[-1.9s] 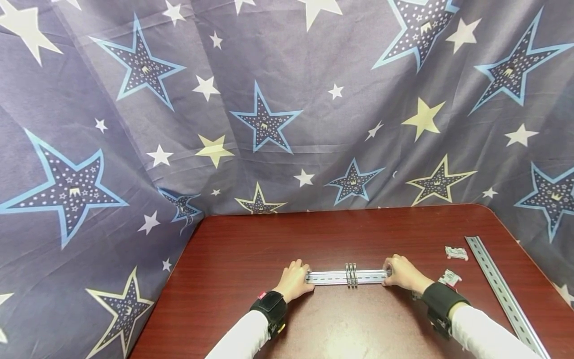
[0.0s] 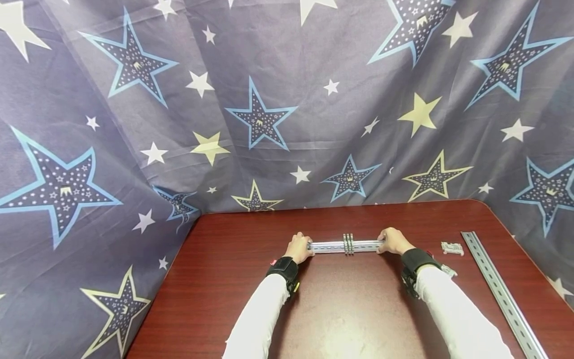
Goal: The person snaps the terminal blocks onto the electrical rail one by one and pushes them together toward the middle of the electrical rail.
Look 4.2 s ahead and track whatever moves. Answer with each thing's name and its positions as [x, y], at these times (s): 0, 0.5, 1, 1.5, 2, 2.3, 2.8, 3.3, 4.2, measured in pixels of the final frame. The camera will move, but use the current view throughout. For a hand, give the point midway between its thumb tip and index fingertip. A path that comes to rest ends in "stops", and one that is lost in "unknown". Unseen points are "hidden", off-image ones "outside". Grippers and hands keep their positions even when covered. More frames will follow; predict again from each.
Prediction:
left hand: [302, 248] [302, 245] [303, 244] [303, 242] [302, 239] [302, 242] [300, 245] [290, 252] [284, 265]
right hand: [366, 245] [366, 243] [366, 242] [364, 240] [364, 236] [376, 234] [403, 236] [441, 243] [478, 270]

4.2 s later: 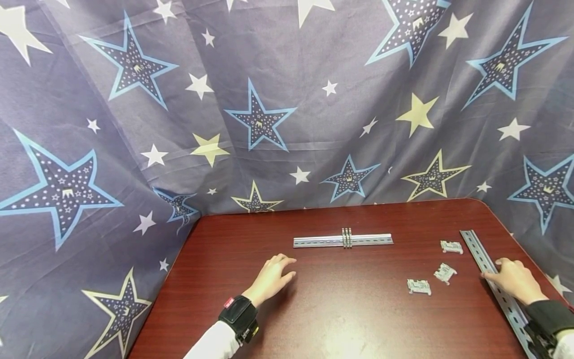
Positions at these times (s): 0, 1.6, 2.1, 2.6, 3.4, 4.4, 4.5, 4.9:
slotted metal rail: [495, 285] hidden [479, 251] [439, 236] [379, 243] [356, 266] stops
left hand: [285, 265] [286, 275] [285, 275] [284, 275] [283, 274] [283, 277] stops

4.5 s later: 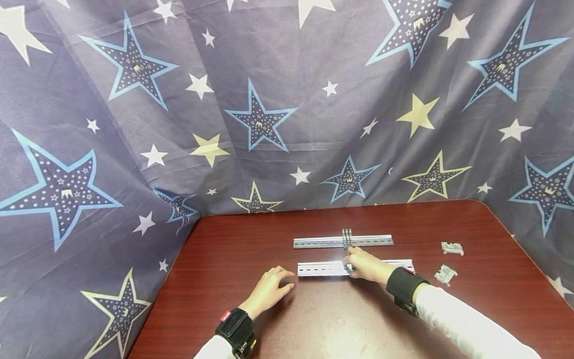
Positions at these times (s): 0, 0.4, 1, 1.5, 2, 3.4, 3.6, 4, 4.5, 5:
left hand: [283, 279] [283, 281] [283, 282] [284, 282] [287, 278] [298, 273] stops
right hand: [336, 269] [335, 272] [332, 274] [332, 274] [339, 270] [376, 271] [376, 271] [375, 272] [384, 270] [396, 276]

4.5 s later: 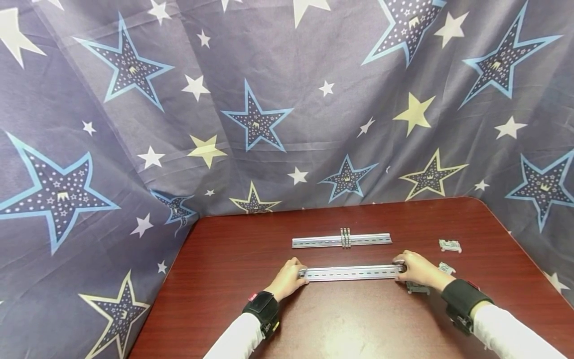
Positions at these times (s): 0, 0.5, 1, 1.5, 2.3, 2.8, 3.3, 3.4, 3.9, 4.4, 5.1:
gray terminal block: [418, 287] [418, 287] [415, 285] [415, 284] [415, 284] [414, 285] [413, 287] [411, 286] [398, 279] [379, 274] [351, 275]
right hand: [382, 269] [395, 275] [400, 283] [400, 284] [401, 283] [401, 284] [399, 285] [398, 283] [386, 274] [367, 267] [341, 270]

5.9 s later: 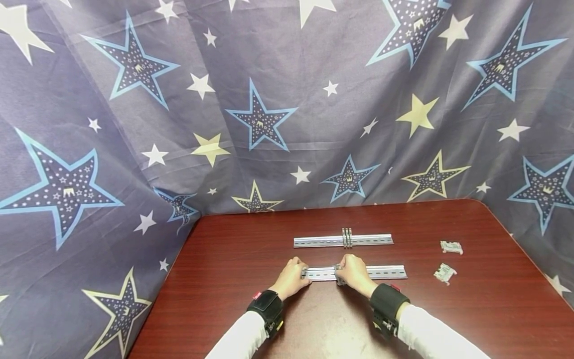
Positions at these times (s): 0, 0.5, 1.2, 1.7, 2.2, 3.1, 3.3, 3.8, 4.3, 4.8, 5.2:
right hand: [329, 269] [325, 269] [324, 267] [321, 266] [319, 264] [318, 265] [318, 264] [337, 260] [361, 257] [385, 255] [398, 253]

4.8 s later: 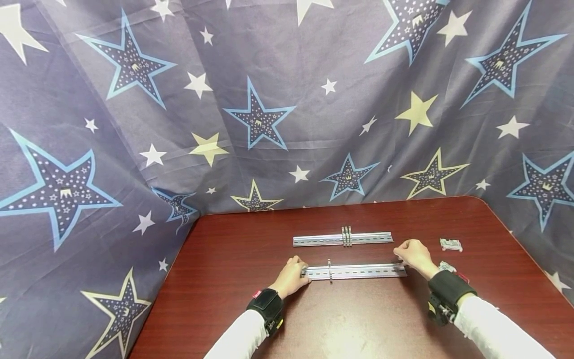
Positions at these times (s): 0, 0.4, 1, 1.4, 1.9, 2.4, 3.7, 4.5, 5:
gray terminal block: [447, 267] [447, 267] [447, 267] [447, 267] [442, 272] [441, 272] [440, 272] [436, 276] [436, 276]
right hand: [385, 253] [398, 252] [408, 253] [416, 258] [424, 265] [426, 270] [430, 272] [426, 276] [423, 275]

